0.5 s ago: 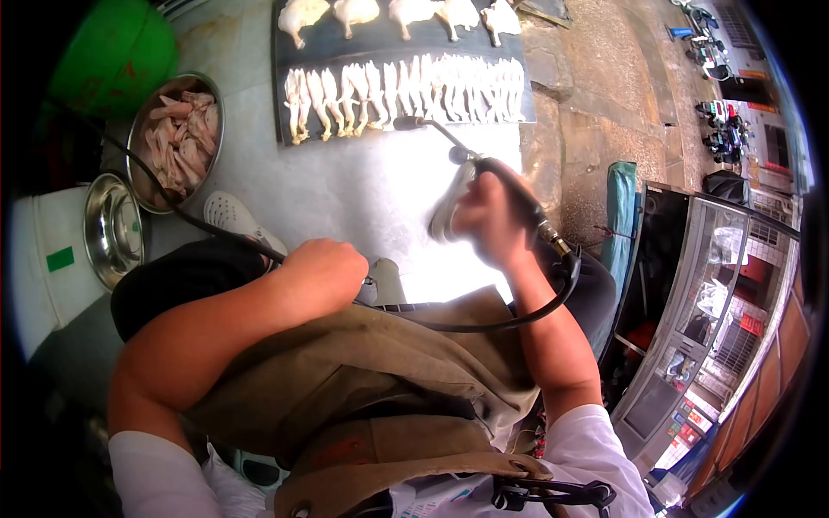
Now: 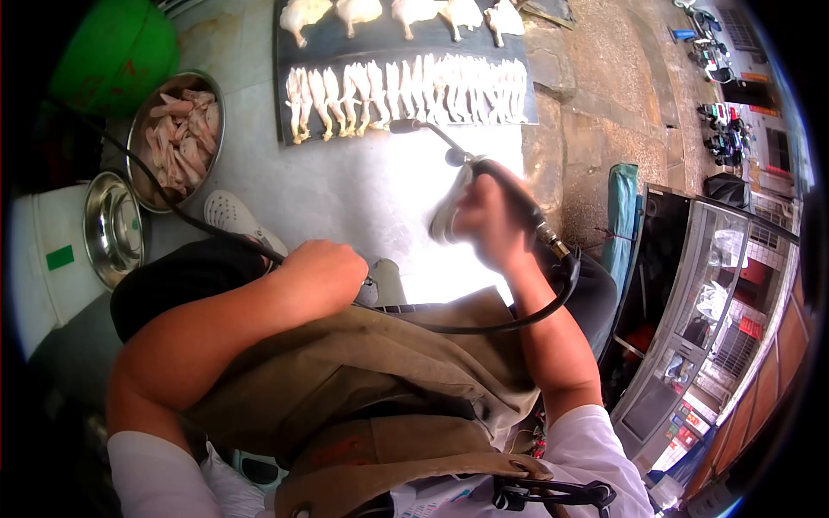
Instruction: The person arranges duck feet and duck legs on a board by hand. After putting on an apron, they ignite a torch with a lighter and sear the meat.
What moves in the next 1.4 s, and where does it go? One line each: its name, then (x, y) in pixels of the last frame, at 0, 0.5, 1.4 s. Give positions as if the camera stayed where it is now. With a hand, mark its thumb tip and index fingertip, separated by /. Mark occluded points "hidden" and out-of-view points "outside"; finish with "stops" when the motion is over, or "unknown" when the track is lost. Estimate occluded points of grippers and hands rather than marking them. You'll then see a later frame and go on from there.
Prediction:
gas torch with black handle and hose: (500, 179) (501, 169) (513, 155)
right hand: (480, 181)/(477, 168) (481, 166)/(482, 154) (491, 150)/(486, 144)

